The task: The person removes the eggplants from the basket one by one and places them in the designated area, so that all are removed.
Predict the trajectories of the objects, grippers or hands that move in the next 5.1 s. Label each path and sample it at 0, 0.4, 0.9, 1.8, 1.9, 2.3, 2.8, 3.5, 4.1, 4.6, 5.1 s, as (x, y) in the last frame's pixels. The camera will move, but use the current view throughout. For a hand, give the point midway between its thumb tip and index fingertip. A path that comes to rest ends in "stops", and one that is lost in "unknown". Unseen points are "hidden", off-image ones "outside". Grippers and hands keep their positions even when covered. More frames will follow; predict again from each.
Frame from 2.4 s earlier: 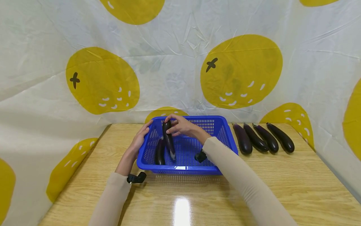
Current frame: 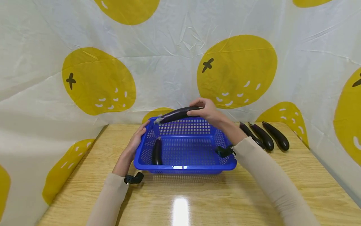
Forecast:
long dark purple eggplant: (179, 114) (198, 108) (226, 110) (258, 118) (260, 119) (264, 129) (260, 149) (259, 166) (260, 177) (260, 179) (258, 180)
right hand: (192, 111) (211, 104) (239, 108) (267, 120) (267, 120) (270, 129) (265, 145) (264, 158) (261, 168) (261, 172) (259, 172)

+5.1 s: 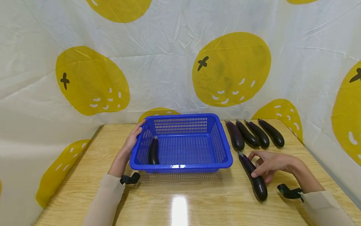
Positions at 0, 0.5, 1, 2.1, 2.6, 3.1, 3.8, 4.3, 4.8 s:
right hand: (255, 168) (256, 167) (256, 165) (255, 166) (257, 165) (259, 156) (242, 130) (219, 118) (202, 119)

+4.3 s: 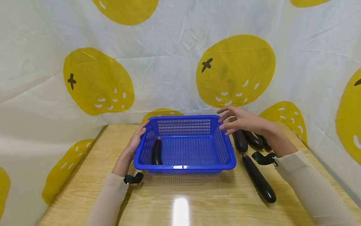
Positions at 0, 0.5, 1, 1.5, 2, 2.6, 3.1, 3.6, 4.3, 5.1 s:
right hand: (222, 120) (205, 120) (191, 120) (176, 128) (167, 135) (160, 140) (160, 145) (159, 146) (157, 144) (155, 141)

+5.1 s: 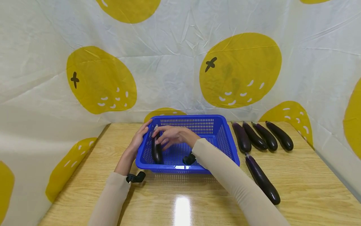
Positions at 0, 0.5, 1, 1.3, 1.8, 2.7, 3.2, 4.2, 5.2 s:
curved dark purple eggplant: (157, 147) (157, 140) (162, 134) (165, 131) (171, 125) (195, 120) (224, 124) (267, 143) (280, 171)
right hand: (157, 141) (159, 135) (165, 130) (168, 126) (175, 120) (200, 116) (224, 122) (268, 141) (278, 161)

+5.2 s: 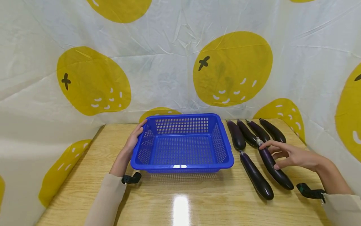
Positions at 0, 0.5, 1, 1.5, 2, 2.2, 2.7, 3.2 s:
curved dark purple eggplant: (274, 166) (278, 177) (275, 175) (276, 174) (279, 175) (280, 175) (277, 174) (277, 174)
right hand: (272, 157) (275, 165) (272, 166) (272, 163) (276, 162) (277, 164) (275, 164) (282, 159)

